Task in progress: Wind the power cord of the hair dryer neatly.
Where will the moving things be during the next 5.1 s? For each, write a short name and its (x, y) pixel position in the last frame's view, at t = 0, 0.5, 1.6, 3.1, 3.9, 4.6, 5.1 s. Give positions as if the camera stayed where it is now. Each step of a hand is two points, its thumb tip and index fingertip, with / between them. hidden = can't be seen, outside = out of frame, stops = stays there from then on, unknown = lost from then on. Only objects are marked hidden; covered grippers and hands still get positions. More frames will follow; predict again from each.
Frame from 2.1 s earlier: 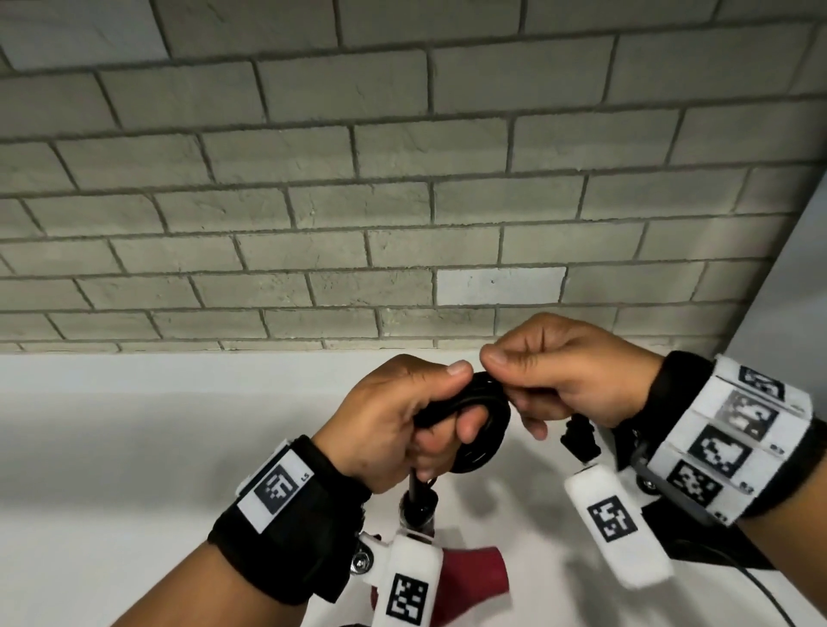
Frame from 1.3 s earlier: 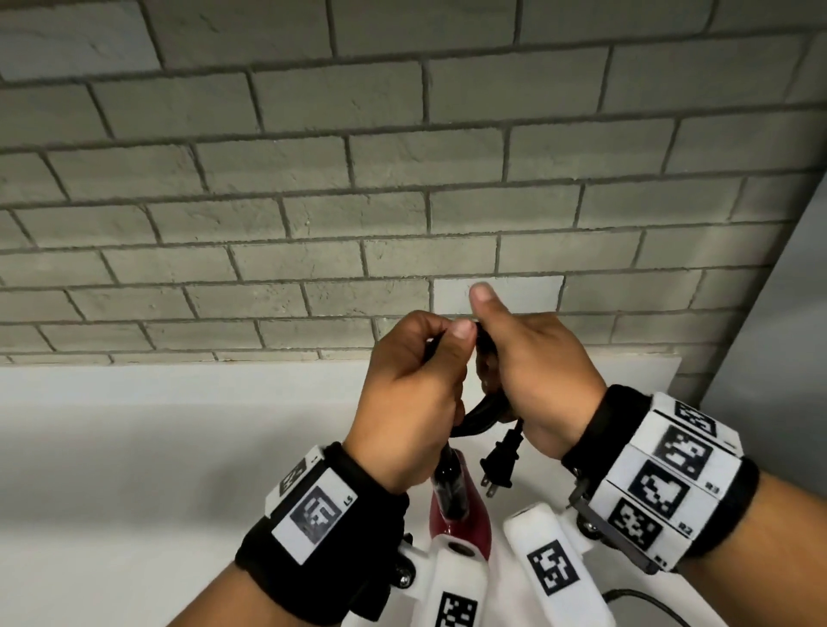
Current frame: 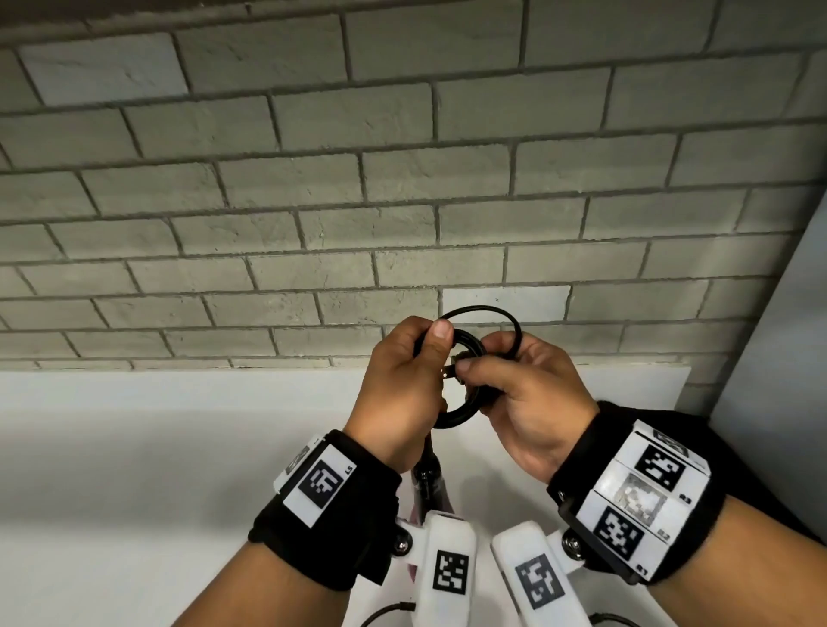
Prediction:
red hair dryer: (433, 498) (435, 491) (421, 491) (424, 493) (432, 496) (450, 484) (451, 486)
black power cord: (463, 372) (455, 355) (460, 356) (460, 354) (461, 339) (478, 351) (479, 350)
left hand: (444, 321)/(459, 346) (436, 302)/(448, 323) (449, 307)/(453, 326) (456, 311)/(476, 326) (461, 296)/(453, 313) (492, 322)/(464, 328) (478, 305)/(470, 330)
right hand: (455, 370)/(476, 347) (458, 355)/(444, 353) (577, 364)/(549, 353) (473, 375)/(471, 338) (461, 357)/(439, 342) (506, 363)/(517, 366) (517, 392)/(478, 338)

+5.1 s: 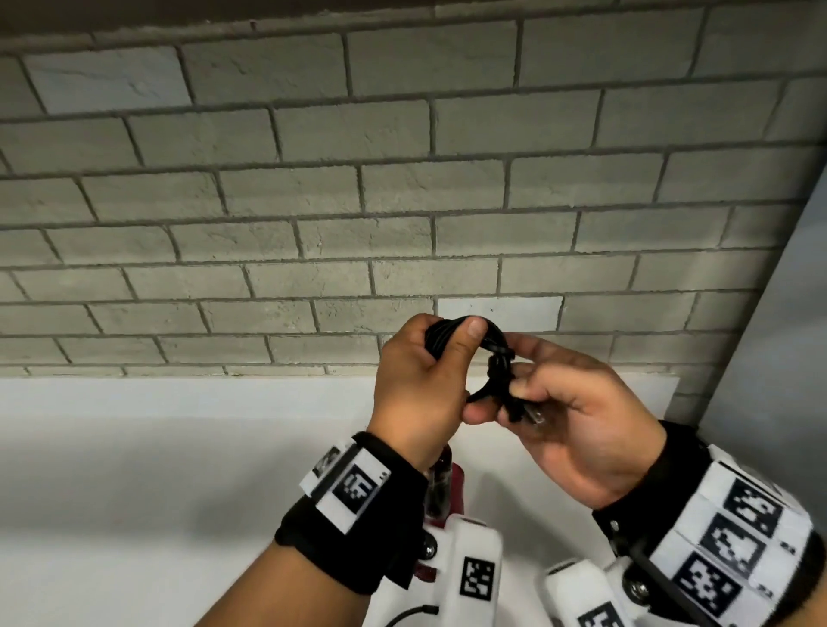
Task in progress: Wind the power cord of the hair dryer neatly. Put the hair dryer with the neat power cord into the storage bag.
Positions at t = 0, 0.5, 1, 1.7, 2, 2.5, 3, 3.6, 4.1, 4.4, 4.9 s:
red hair dryer: (446, 494) (472, 499) (482, 507) (556, 530) (564, 529) (553, 542) stops
black power cord: (476, 359) (470, 362) (456, 349) (467, 539) (464, 555) (452, 550) stops
black drawstring storage bag: (698, 473) (698, 473) (698, 473) (698, 473) (698, 473) (641, 489) (616, 470) (553, 464) (510, 428) (484, 442) (474, 487)
left hand: (474, 315)/(466, 340) (463, 305)/(471, 333) (484, 357)/(442, 346) (469, 558)/(439, 500) (465, 564)/(445, 526) (375, 472)/(386, 459) (436, 483)/(442, 471) (493, 445)/(482, 449) (498, 404)/(496, 412) (509, 438)/(495, 408) (485, 444)/(485, 422)
right hand: (511, 400)/(474, 347) (454, 415)/(482, 311) (455, 519)/(444, 449) (552, 571)/(534, 580) (554, 579)/(535, 583) (609, 486)/(637, 469) (607, 483)/(603, 474) (597, 411)/(584, 402) (472, 469)/(491, 452) (491, 440)/(485, 461) (492, 454)/(484, 452)

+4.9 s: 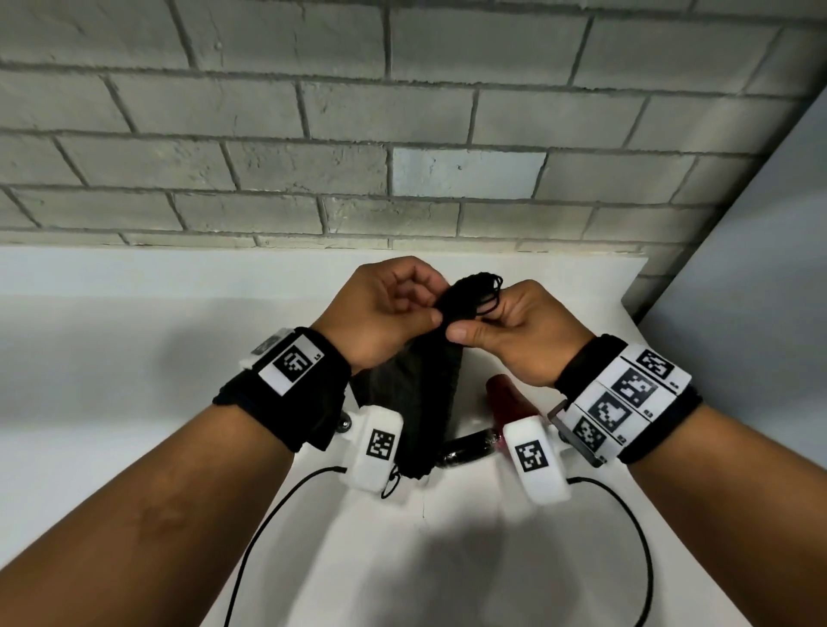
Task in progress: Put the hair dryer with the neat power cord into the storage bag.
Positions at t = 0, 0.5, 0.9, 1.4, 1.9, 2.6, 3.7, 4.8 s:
red hair dryer: (505, 414) (505, 414) (505, 414) (521, 387) (528, 359) (458, 430) hidden hidden
black power cord: (397, 431) (397, 431) (397, 431) (450, 459) (522, 455) (605, 563) (534, 430) hidden
black drawstring storage bag: (420, 368) (379, 288) (393, 334) (404, 359) (424, 378) (423, 354) (460, 360) (479, 348)
left hand: (441, 320)/(442, 295) (342, 283)/(350, 233) (366, 318)/(392, 280) (378, 332)/(420, 301) (396, 360)/(438, 324) (452, 423)/(492, 377) (456, 425)/(477, 352) (423, 433)/(446, 433)
right hand: (448, 332)/(440, 329) (450, 285)/(450, 310) (406, 493)/(413, 424) (464, 449)/(480, 472) (530, 438)/(556, 409) (578, 542)/(502, 483) (529, 428)/(525, 418) (512, 430)/(504, 406)

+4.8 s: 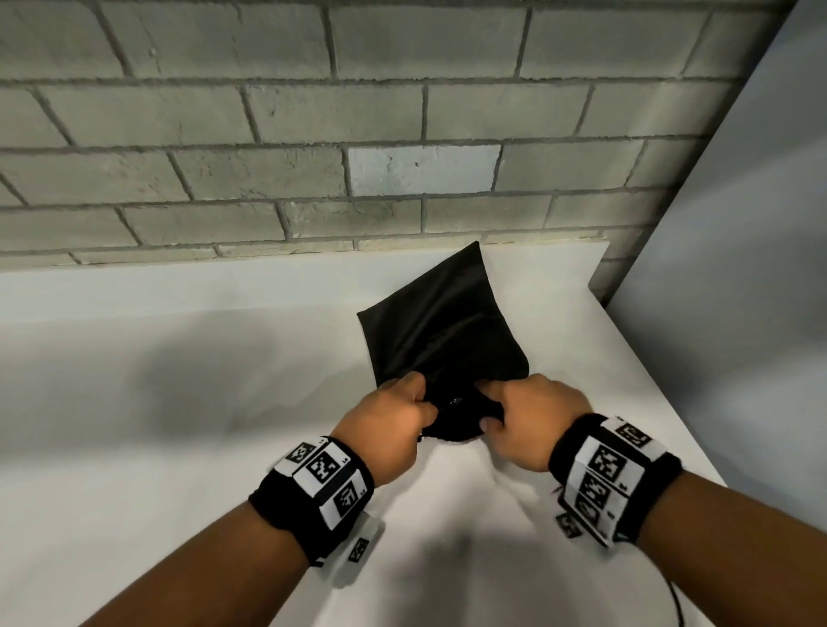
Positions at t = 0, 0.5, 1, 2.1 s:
black drawstring storage bag: (442, 343) (453, 341) (575, 284) (579, 311)
left hand: (398, 433)/(422, 430) (377, 406)/(380, 409) (505, 267)/(478, 284) (523, 244)/(501, 229)
right hand: (485, 421)/(477, 398) (557, 338)/(538, 341) (723, 218)/(718, 227) (583, 384)/(588, 337)

